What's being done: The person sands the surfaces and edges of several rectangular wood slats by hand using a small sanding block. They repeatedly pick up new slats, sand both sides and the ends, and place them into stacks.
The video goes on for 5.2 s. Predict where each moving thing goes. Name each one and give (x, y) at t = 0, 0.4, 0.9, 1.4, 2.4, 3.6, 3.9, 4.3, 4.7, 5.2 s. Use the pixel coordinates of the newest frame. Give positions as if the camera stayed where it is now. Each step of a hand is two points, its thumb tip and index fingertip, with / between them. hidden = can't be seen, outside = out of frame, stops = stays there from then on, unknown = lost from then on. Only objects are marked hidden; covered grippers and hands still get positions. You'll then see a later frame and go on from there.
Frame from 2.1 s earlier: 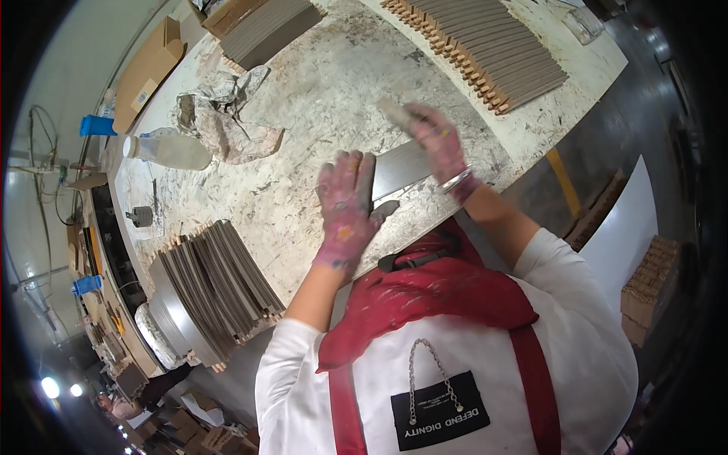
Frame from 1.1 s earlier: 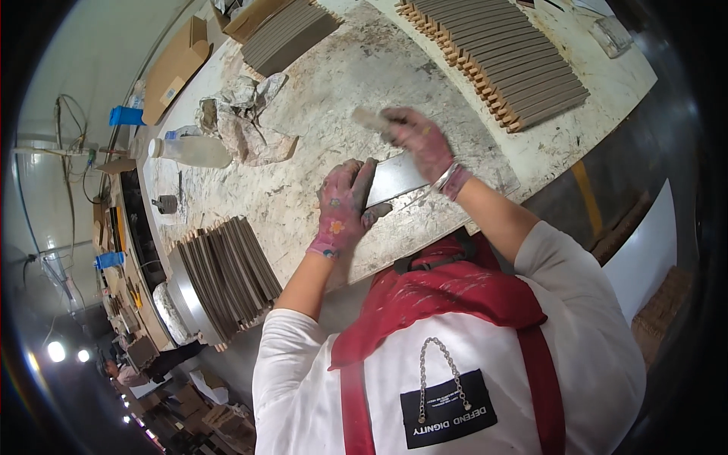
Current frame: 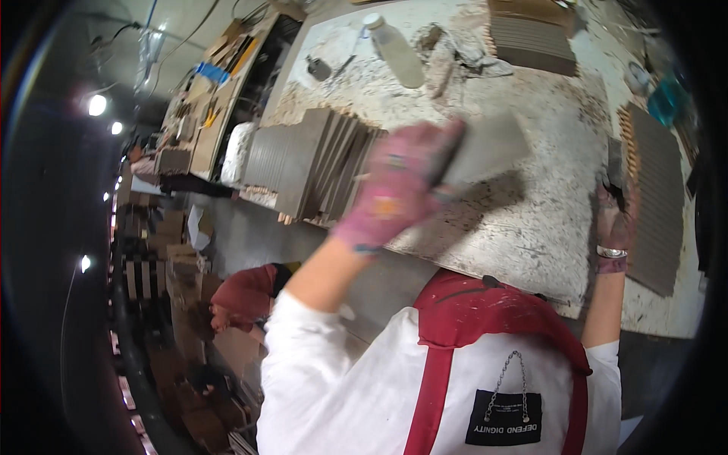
small sanding block: (614, 163) (559, 155) (570, 171) (575, 194) (577, 177) (489, 147) (508, 162) (608, 195) (605, 187) (589, 175)
gray wood slat with dowels: (457, 159) (301, 160) (293, 152) stops
gray wood slat with dowels: hidden hidden hidden (528, 58) (540, 179) (509, 182) (508, 183) (524, 182) (534, 181) (529, 167)
left hand: (445, 189)/(457, 122) (310, 186)/(282, 144) (351, 126)/(350, 99) (531, 93)/(532, 55) (523, 199)/(532, 161) (537, 253)/(544, 214) (535, 251)/(542, 213) (482, 209)/(476, 164) (522, 202)/(535, 167) (516, 180)/(525, 147)
right hand: (617, 193)/(617, 171) (578, 166)/(565, 153) (564, 195)/(570, 172) (585, 209)/(583, 196) (582, 186)/(587, 176) (505, 165)/(491, 152) (518, 172)/(513, 153) (609, 209)/(616, 196) (607, 206)/(613, 193) (592, 184)/(595, 175)

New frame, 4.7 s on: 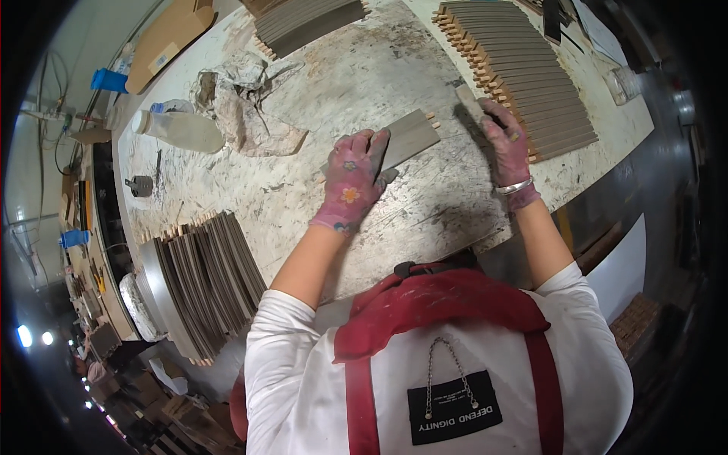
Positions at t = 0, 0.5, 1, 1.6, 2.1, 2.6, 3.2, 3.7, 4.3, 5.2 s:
small sanding block: (470, 104) (445, 103) (443, 142) (402, 155) (382, 165) (371, 160) (392, 97) (431, 95) (423, 136) (441, 141)
gray wood slat with dowels: (390, 148) (378, 137) (380, 138) (370, 146) (370, 144) (361, 163) (382, 155) (385, 162) (300, 235) (288, 243)
left hand: (391, 174)/(383, 133) (373, 158)/(362, 121) (370, 156)/(364, 122) (357, 147)/(367, 122) (356, 141)/(367, 119) (417, 166)/(417, 146) (354, 207)/(319, 175) (381, 191)/(367, 162) (321, 237)/(285, 212) (337, 66)/(317, 30)
right hand: (482, 121)/(480, 103) (453, 110)/(451, 98) (455, 154)/(453, 133) (420, 155)/(404, 147) (401, 162)/(385, 157) (399, 168)/(376, 152) (407, 104)/(398, 84) (445, 114)/(444, 89) (438, 150)/(432, 127) (459, 155)/(449, 136)

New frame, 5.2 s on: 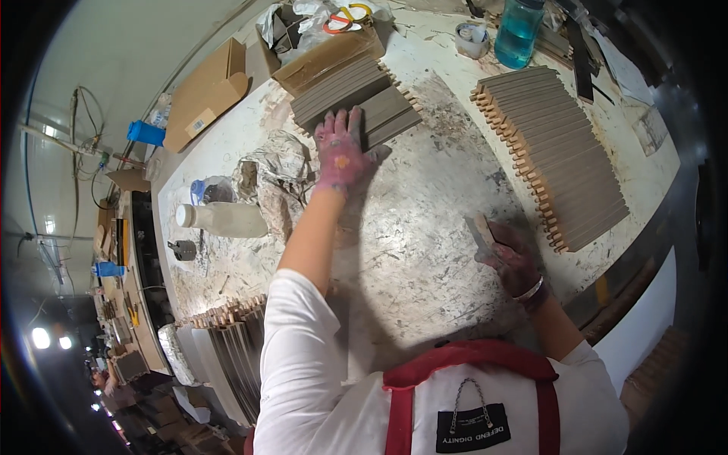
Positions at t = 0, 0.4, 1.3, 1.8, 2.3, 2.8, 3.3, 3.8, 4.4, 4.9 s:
small sanding block: (480, 233) (478, 231) (497, 235) (392, 286) (388, 247) (484, 207) (494, 192) (426, 174) (517, 183) (504, 194)
gray wood slat with dowels: (373, 115) (388, 124) (447, 241) (431, 239) (435, 245) (440, 248) (435, 242) (420, 249) (441, 238) (431, 220)
gray wood slat with dowels: (387, 130) (404, 134) hidden hidden hidden hidden hidden hidden (466, 268) (466, 268)
left hand: (379, 151)/(357, 110) (397, 150)/(378, 111) (446, 265)/(444, 221) (473, 275)/(471, 252) (472, 273)/(473, 250) (423, 294)/(396, 257) (414, 270)/(386, 235) (408, 277)/(377, 245) (405, 277)/(414, 251) (428, 255)/(404, 204)
right hand: (497, 248)/(488, 227) (495, 247)/(485, 227) (504, 250)/(507, 227) (427, 287)/(398, 279) (409, 257)/(391, 240) (488, 221)/(486, 193) (499, 200)/(498, 175) (430, 185)/(429, 160) (532, 200)/(523, 181) (521, 205)/(511, 189)

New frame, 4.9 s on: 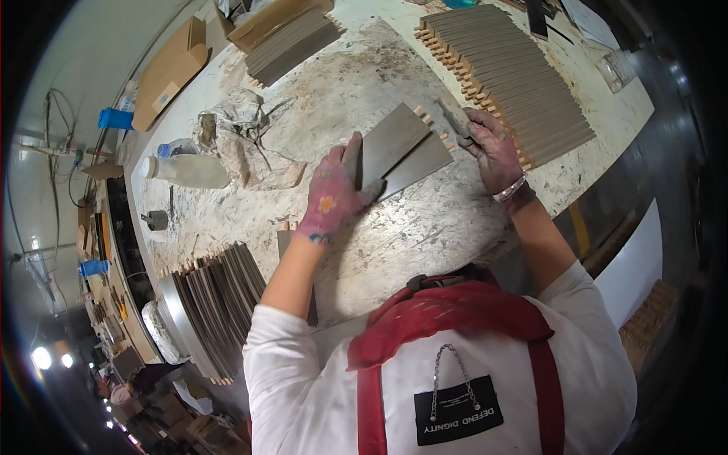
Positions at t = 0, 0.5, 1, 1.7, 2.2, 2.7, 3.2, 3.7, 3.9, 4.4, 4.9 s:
small sanding block: (454, 117) (439, 129) (357, 226) (346, 174) (338, 135) (345, 153) (373, 125) (373, 123) (376, 127) (345, 187) (342, 188)
stained white rag: (245, 141) (245, 141) (245, 141) (245, 141) (245, 141) (245, 141) (251, 139) (310, 139) (314, 138) (322, 82) (308, 75)
gray wood slat with dowels: (382, 148) (404, 161) (395, 167) (363, 190) (359, 196) (364, 191) (385, 177) (385, 169) (383, 172) (411, 159) (412, 160)
left hand: (382, 182)/(353, 135) (382, 197)/(382, 151) (383, 173)/(387, 146) (430, 189)/(430, 166) (431, 207)/(414, 171) (379, 230)/(347, 188) (296, 168)/(286, 154) (338, 197)/(332, 170) (318, 184)/(313, 165) (312, 102)/(320, 81) (323, 98)/(334, 78)
right hand: (472, 124)/(462, 113) (445, 144)/(451, 122) (378, 228)/(365, 229) (431, 176)/(407, 155) (365, 146)/(349, 129) (374, 159)/(370, 133) (383, 141)/(382, 119) (384, 139)/(385, 115) (385, 140)/(386, 119) (363, 200)/(350, 177) (362, 201)/(349, 179)

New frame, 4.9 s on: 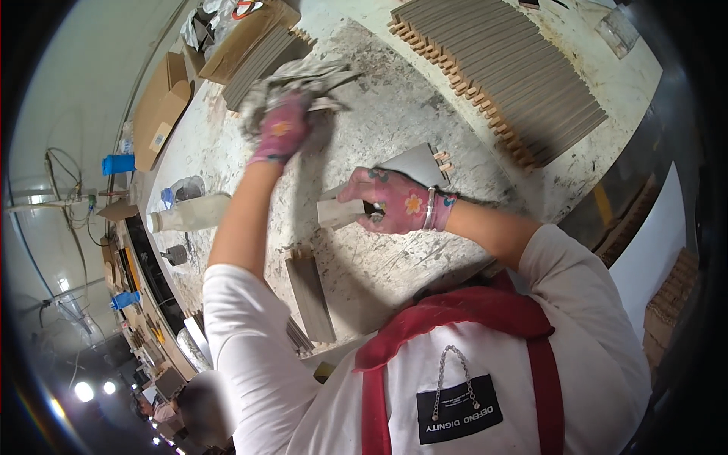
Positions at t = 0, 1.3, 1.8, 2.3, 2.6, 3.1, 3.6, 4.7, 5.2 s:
small sanding block: (339, 212) (396, 198) (371, 210) (408, 142) (333, 179) (459, 134) (450, 155) (397, 114) (416, 118)
stained white rag: (291, 93) (278, 147) stops
gray wood slat with dowels: (407, 173) (296, 293) (305, 295) (301, 301) stops
gray wood slat with dowels: (379, 183) (379, 183) (379, 183) (378, 184) (383, 182) (387, 181) (399, 183) (392, 185) (381, 157)
left hand: (309, 117)/(317, 93) (301, 295)/(296, 279) (338, 296)/(297, 285) (389, 210)/(381, 187) (401, 211)/(400, 190) (398, 202)/(391, 183) (403, 203)/(394, 168) (412, 201)/(394, 169) (383, 182)/(373, 149)
right hand: (362, 221)/(344, 202) (417, 212)/(409, 184) (391, 222)/(382, 194) (423, 154)/(418, 131) (346, 181)/(338, 164) (472, 138)/(466, 118) (454, 167)/(454, 142) (409, 120)/(402, 104) (419, 126)/(421, 104)

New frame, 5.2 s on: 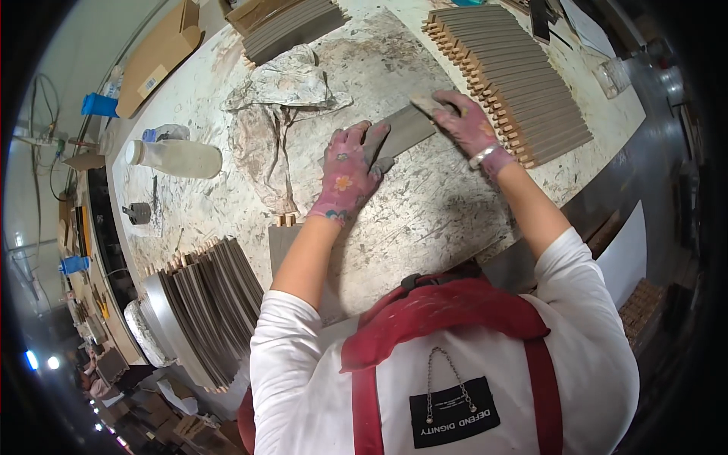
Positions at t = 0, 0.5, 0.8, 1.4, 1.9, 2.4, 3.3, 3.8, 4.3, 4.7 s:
small sanding block: (429, 107) (400, 182) (366, 175) (367, 177) (405, 136) (350, 113) (441, 118) (467, 133) (482, 131) (494, 125)
gray wood slat with dowels: (389, 136) (380, 145) (379, 144) (384, 142) (379, 157) (383, 156) (394, 147) (380, 151) (385, 156) (293, 230)
left hand: (387, 161)/(384, 127) (374, 145)/(381, 124) (370, 145)/(382, 120) (371, 142)/(382, 120) (418, 182)/(418, 154) (421, 196)/(402, 156) (404, 166)/(393, 127) (429, 152)/(427, 111) (424, 168)/(409, 119) (265, 200)/(298, 174)
right hand: (432, 113)/(433, 96) (423, 197)/(408, 180) (382, 174)/(365, 164) (368, 176)/(377, 159) (427, 145)/(408, 120) (368, 118)/(348, 102) (453, 131)/(451, 111) (486, 141)/(473, 131) (478, 164)/(475, 156) (513, 148)/(484, 129)

